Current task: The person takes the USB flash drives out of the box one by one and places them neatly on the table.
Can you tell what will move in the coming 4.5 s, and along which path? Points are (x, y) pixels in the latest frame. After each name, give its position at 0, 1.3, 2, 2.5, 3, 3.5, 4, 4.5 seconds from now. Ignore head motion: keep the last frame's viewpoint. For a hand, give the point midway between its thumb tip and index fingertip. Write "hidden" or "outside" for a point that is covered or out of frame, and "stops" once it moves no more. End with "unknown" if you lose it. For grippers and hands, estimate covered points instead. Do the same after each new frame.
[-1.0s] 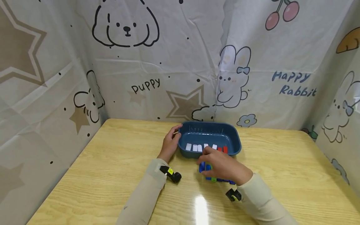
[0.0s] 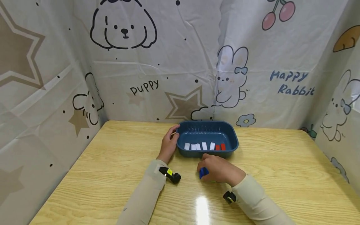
right hand: (196, 174) (204, 156) (216, 145) (218, 146) stops

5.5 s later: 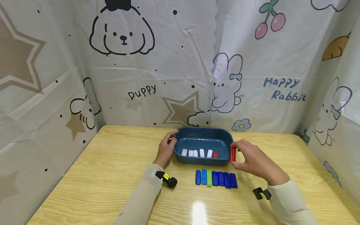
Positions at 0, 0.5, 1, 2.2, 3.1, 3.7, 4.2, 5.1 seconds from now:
red USB flash drive: (233, 154) (237, 165) (236, 180) (236, 199) stops
right hand: (225, 154) (229, 166) (229, 182) (231, 195) (230, 193) (218, 157) (209, 152) (211, 155)

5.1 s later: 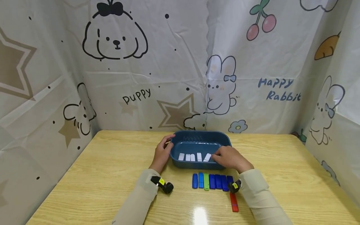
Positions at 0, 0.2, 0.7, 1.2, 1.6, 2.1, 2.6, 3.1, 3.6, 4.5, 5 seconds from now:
red USB flash drive: hidden hidden hidden (211, 160) (212, 158) (220, 153) (228, 167) (230, 191) (227, 200) stops
right hand: (208, 157) (206, 157) (208, 161) (207, 162) (208, 160) (212, 147) (220, 163) (221, 185) (220, 192) (220, 193) (219, 197)

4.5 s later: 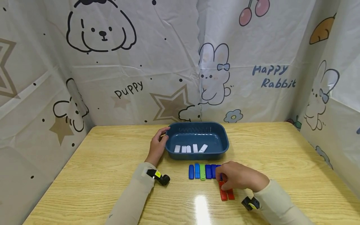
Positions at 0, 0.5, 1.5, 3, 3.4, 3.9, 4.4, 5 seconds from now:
right hand: (216, 183) (215, 187) (216, 189) (214, 180) (209, 169) (205, 150) (201, 143) (196, 144)

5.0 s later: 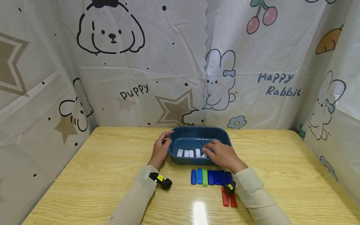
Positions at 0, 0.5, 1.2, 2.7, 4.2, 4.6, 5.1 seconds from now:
white USB flash drive: (204, 155) (203, 156) hidden (208, 150) (219, 160) (219, 186) (219, 192)
right hand: (199, 148) (199, 150) (202, 154) (204, 147) (211, 153) (212, 179) (211, 183)

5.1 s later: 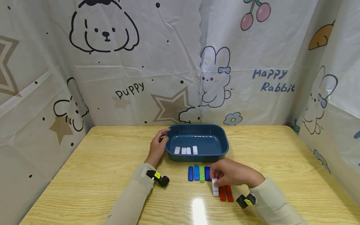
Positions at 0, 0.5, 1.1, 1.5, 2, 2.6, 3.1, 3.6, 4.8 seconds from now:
right hand: (208, 179) (208, 181) (208, 180) (208, 181) (209, 181) (208, 181) (205, 174) (202, 165) (193, 144)

